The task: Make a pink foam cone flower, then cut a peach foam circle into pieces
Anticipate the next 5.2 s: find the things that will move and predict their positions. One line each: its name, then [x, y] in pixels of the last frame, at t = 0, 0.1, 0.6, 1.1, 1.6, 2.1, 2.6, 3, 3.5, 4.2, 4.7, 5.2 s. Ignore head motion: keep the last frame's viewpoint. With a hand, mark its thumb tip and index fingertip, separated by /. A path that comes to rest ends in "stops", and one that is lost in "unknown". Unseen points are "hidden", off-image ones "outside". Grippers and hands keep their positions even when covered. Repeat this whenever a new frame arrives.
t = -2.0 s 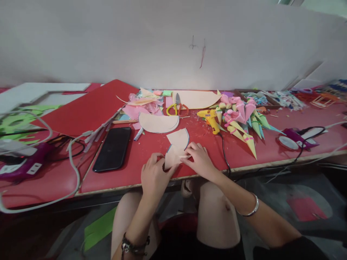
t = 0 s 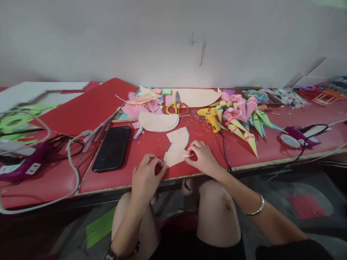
peach foam piece (cone): [175, 155] [175, 155] [175, 156] [182, 153] [179, 155] [177, 158] [180, 157] [178, 157] [177, 156] [178, 153] [177, 156] [176, 157]
left hand: [165, 164]/[161, 168] [164, 165]/[162, 168] [163, 165]/[162, 160] [185, 156]/[183, 155] [177, 159]/[173, 161] [177, 164]/[172, 150] [175, 169]/[173, 171] [173, 163]/[166, 173] [170, 165]/[166, 173] [174, 172]/[191, 165] [153, 179]/[172, 169] [151, 185]/[166, 173]
right hand: [186, 158]/[189, 157] [187, 157]/[190, 157] [191, 153]/[190, 155] [190, 154]/[188, 154] [191, 154]/[188, 155] [186, 161]/[186, 158] [191, 164]/[190, 165] [189, 159]/[190, 160] [189, 159]/[191, 161] [188, 159]/[190, 161] [193, 158]/[193, 159] [192, 159]/[184, 159]

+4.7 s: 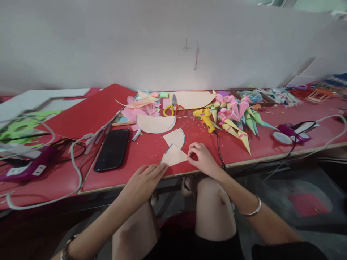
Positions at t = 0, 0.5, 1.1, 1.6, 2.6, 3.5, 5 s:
peach foam piece (cone): [173, 156] [173, 157] [174, 157] [173, 155] [182, 161] stops
left hand: [151, 177]/[169, 168] [149, 183]/[163, 172] [146, 187]/[163, 171] [170, 177]/[172, 163] [176, 171]/[177, 170] [173, 168]/[167, 176] [170, 173]/[180, 162]
right hand: [189, 157]/[189, 158] [188, 158]/[180, 158] [202, 162]/[191, 159] [188, 179]/[178, 162] [188, 168]/[185, 168] [184, 160]/[193, 164] [204, 164]/[197, 163]

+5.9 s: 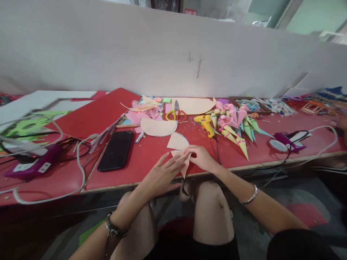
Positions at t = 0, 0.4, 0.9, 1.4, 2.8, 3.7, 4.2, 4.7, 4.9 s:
peach foam piece (cone): [182, 160] [179, 156] [177, 158] [174, 158] stops
yellow hot glue gun: [205, 123] [205, 123] [205, 121] [207, 127] [198, 146] [190, 142] [185, 139] stops
left hand: [183, 186]/[187, 165] [183, 184]/[185, 162] [179, 180]/[182, 161] [176, 181]/[176, 161] [174, 180]/[175, 163] [174, 179]/[173, 165] stops
right hand: [190, 157]/[185, 160] [210, 139]/[205, 140] [209, 132]/[208, 127] [206, 138]/[212, 127] [208, 152]/[207, 146] [200, 148]/[200, 142] [194, 145]/[193, 138] [193, 144]/[193, 138] [196, 146]/[195, 139]

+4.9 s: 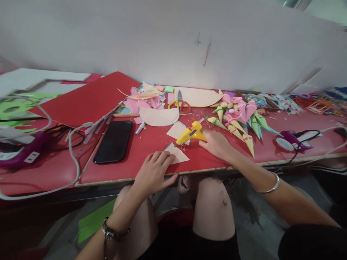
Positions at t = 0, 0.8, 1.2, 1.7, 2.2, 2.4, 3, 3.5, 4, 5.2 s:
peach foam piece (cone): [177, 154] [176, 153] [177, 153] [175, 153] [176, 156] [177, 155] [188, 126] [179, 112] [176, 118] [183, 131]
yellow hot glue gun: [191, 133] [205, 142] [213, 139] [221, 128] stops
left hand: [176, 173]/[174, 160] [175, 172]/[174, 160] [175, 171]/[174, 160] [167, 159]/[163, 155] [166, 159]/[163, 156] [164, 157]/[166, 156] [175, 126]/[174, 127] [174, 118]/[172, 121] [173, 120]/[169, 132] [175, 124]/[183, 140]
right hand: [200, 140]/[199, 133] [215, 148]/[214, 144] [217, 147]/[218, 141] [221, 134]/[219, 132] [221, 142]/[227, 129] [231, 145]/[239, 132] [189, 140]/[191, 135] [182, 119]/[184, 122] [190, 118]/[178, 125] [188, 126]/[187, 133]

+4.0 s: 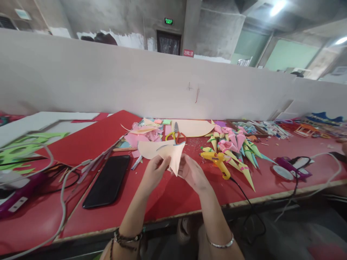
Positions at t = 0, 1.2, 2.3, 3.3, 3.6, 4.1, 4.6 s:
peach foam piece (cone): [173, 155] [181, 166] stops
left hand: [171, 156]/[167, 168] [173, 160]/[182, 176] [177, 167]/[177, 174] [166, 164]/[168, 172] [165, 163]/[167, 167] [166, 163]/[165, 168] [161, 162]/[161, 165]
right hand: [186, 155]/[176, 161] [185, 160]/[185, 167] [182, 169]/[180, 165] [181, 167]/[180, 169] stops

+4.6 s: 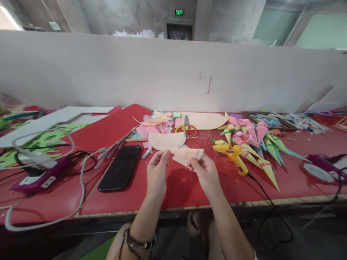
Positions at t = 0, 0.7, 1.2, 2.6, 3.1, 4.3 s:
peach foam piece (cone): [188, 155] [183, 152] [184, 152] [175, 164] [172, 167] [185, 176]
left hand: [169, 151]/[169, 154] [164, 153]/[162, 159] [178, 153]/[179, 159] [177, 155]/[175, 167] [173, 156]/[170, 169] [181, 162]/[180, 163]
right hand: [190, 156]/[189, 160] [189, 154]/[188, 159] [188, 155]/[186, 156] [181, 168]/[183, 174] [178, 169]/[181, 176] [185, 162]/[179, 163]

